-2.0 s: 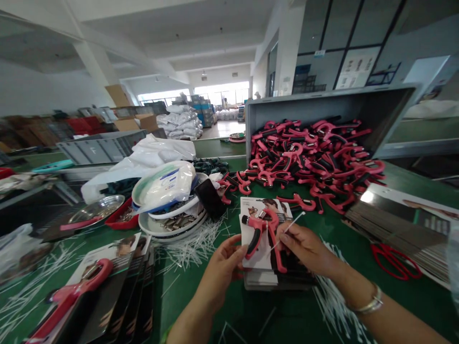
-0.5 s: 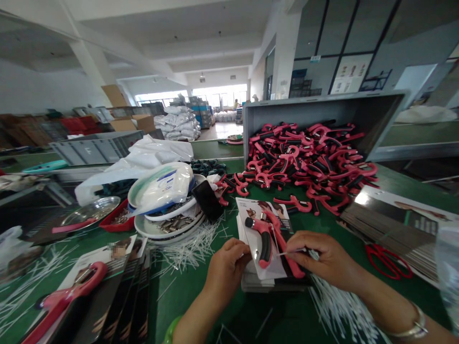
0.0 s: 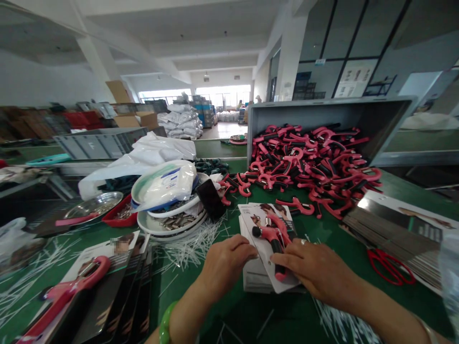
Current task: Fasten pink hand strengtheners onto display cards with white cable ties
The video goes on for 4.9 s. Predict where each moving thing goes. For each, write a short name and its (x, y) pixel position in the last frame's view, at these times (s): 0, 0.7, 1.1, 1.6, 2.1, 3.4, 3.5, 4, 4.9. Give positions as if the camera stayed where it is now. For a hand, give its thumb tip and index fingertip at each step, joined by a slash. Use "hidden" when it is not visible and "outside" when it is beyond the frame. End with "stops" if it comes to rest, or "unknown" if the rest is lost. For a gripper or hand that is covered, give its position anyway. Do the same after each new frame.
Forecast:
pink hand strengthener: (276, 239) (278, 247) (283, 245) (289, 239) (289, 241) (265, 244) stops
printed display card: (278, 249) (279, 258) (281, 254) (284, 247) (283, 245) (269, 254) stops
white cable tie: (264, 256) (255, 243) (266, 274) (288, 285) (296, 268) (254, 262) (255, 265) (255, 266) (256, 269)
left hand: (251, 254)/(259, 255) (267, 251)/(257, 255) (262, 272)/(261, 277) (285, 268)/(284, 275) (297, 263)/(293, 269) (253, 266)/(254, 266) (256, 274)/(259, 269) (258, 265)/(261, 273) (268, 282)/(263, 255)
right hand: (294, 264)/(269, 259) (296, 298)/(275, 276) (295, 282)/(285, 263) (302, 274)/(301, 253) (306, 271)/(304, 250) (277, 288)/(263, 259) (278, 288)/(262, 259) (278, 287)/(263, 257) (278, 275)/(259, 253)

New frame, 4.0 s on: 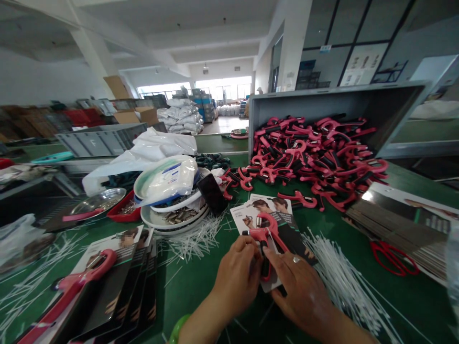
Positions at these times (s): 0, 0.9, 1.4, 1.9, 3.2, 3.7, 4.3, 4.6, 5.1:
printed display card: (271, 247) (269, 245) (267, 242) (267, 242) (266, 240) (263, 240) (265, 239) (265, 239) (270, 236)
white cable tie: (257, 259) (258, 261) (244, 256) (263, 251) (263, 252) (263, 254) (262, 250) (263, 251) (269, 243)
left hand: (260, 257)/(263, 265) (270, 273)/(265, 248) (247, 258)/(248, 242) (251, 252)/(258, 250) (247, 254)/(258, 252) (249, 254)/(257, 253) (259, 253)/(265, 252) (261, 257)/(266, 255) (260, 258)/(259, 233)
right hand: (280, 278)/(264, 250) (280, 266)/(260, 246) (278, 253)/(266, 241) (272, 255)/(268, 242) (270, 255)/(268, 240) (269, 254)/(269, 239) (269, 251)/(262, 249) (280, 255)/(263, 257) (285, 242)/(281, 246)

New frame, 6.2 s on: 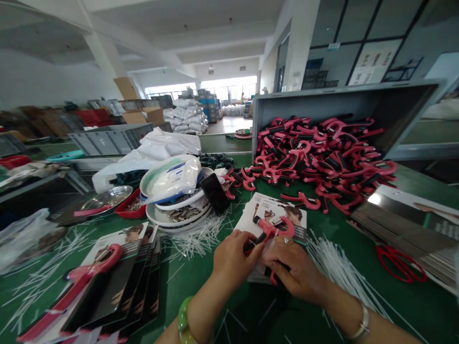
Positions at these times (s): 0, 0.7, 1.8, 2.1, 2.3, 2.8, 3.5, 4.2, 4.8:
pink hand strengthener: (271, 234) (249, 218) (275, 228) (278, 229) (280, 235) (288, 235) (289, 234) (282, 238) (279, 236)
printed display card: (272, 239) (256, 223) (279, 236) (281, 238) (285, 242) (290, 246) (291, 244) (285, 244) (281, 244)
red scissors: (397, 262) (397, 262) (397, 262) (397, 262) (397, 262) (373, 252) (305, 244) (310, 253) (302, 254)
left hand: (262, 245)/(257, 242) (242, 230)/(239, 233) (264, 247)/(262, 240) (266, 250)/(264, 241) (266, 250)/(263, 241) (279, 237)/(279, 243) (279, 237)/(278, 246) (255, 225)/(258, 231) (268, 247)/(263, 246)
right hand: (271, 260)/(269, 268) (278, 256)/(270, 235) (277, 256)/(272, 255) (276, 269)/(273, 261) (329, 238)/(329, 242) (375, 254)/(362, 241) (319, 249)/(295, 234) (311, 254)/(300, 243) (305, 284)/(300, 259)

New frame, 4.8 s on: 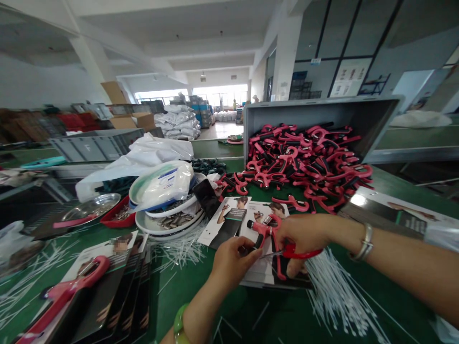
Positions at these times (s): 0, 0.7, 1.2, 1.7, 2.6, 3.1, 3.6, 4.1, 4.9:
pink hand strengthener: (269, 237) (270, 235) hidden hidden (79, 272) stops
printed display card: (271, 246) (272, 243) hidden hidden (90, 278) stops
red scissors: (290, 253) (295, 255) (352, 242) (355, 244) (359, 248) stops
printed display card: (224, 224) (224, 224) (224, 224) (224, 224) (260, 242) (260, 245) (270, 255) stops
white cable tie: hidden hidden hidden hidden hidden hidden (337, 235) (308, 261) (327, 314)
right hand: (294, 282)/(289, 259) (296, 278)/(294, 264) (347, 236)/(341, 237) (321, 234)/(317, 229) (325, 252)/(320, 248) (321, 249)/(320, 253) (337, 215)/(337, 221) (310, 219)/(307, 225) (313, 280)/(294, 264)

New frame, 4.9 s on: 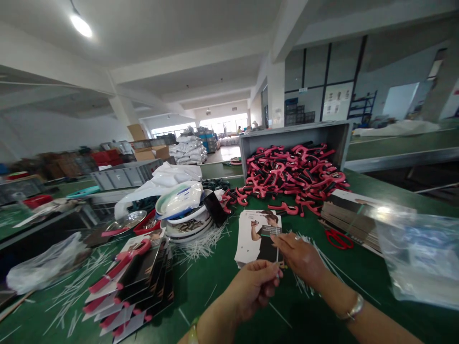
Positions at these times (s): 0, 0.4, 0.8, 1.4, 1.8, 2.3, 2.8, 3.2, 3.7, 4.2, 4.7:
printed display card: (259, 239) (261, 243) (251, 242) (250, 229) (254, 235) (258, 231) (243, 226) (234, 225) (244, 227) (249, 220) (249, 224)
white cable tie: (278, 250) (282, 225) (268, 219) (267, 223) (262, 243) (249, 229) (238, 217) (231, 209) hidden hidden hidden
left hand: (279, 263)/(278, 276) (250, 236)/(240, 229) (239, 231)/(235, 232) (239, 220)/(236, 220) (246, 229)/(245, 226) (243, 226)/(245, 220) (233, 224)/(239, 218) (234, 228)/(233, 221) (234, 226)/(236, 220) (238, 223)/(236, 215) (240, 225)/(240, 218)
right hand: (282, 246)/(271, 239) (270, 221)/(265, 220) (257, 221)/(253, 223) (256, 224)/(251, 225) (257, 232)/(246, 227) unknown

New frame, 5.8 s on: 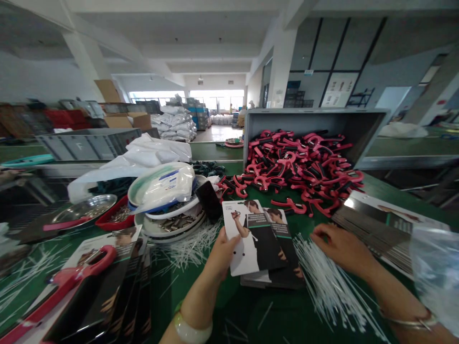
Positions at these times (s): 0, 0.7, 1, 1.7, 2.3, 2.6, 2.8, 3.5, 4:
printed display card: (252, 237) (261, 239) (262, 240) (262, 238) (264, 237) (274, 245) (278, 254) (281, 238) (294, 240)
white cable tie: hidden (325, 241) (309, 239) (285, 244) (268, 214) (277, 220) (284, 224) (290, 223) (287, 231)
left hand: (246, 234)/(238, 222) (251, 247)/(246, 227) (252, 258)/(244, 227) (249, 257)/(244, 222) (250, 244)/(257, 238) (249, 246)/(258, 254) (263, 261)/(263, 257) (251, 234)/(250, 231) (273, 228)/(274, 230)
right hand: (308, 236)/(311, 241) (321, 236)/(324, 246) (306, 221)/(307, 229) (274, 254)/(276, 265) (264, 247)/(267, 257) (264, 252)/(270, 262) (260, 255)/(269, 264) (280, 254)/(273, 237) (297, 254)/(292, 239)

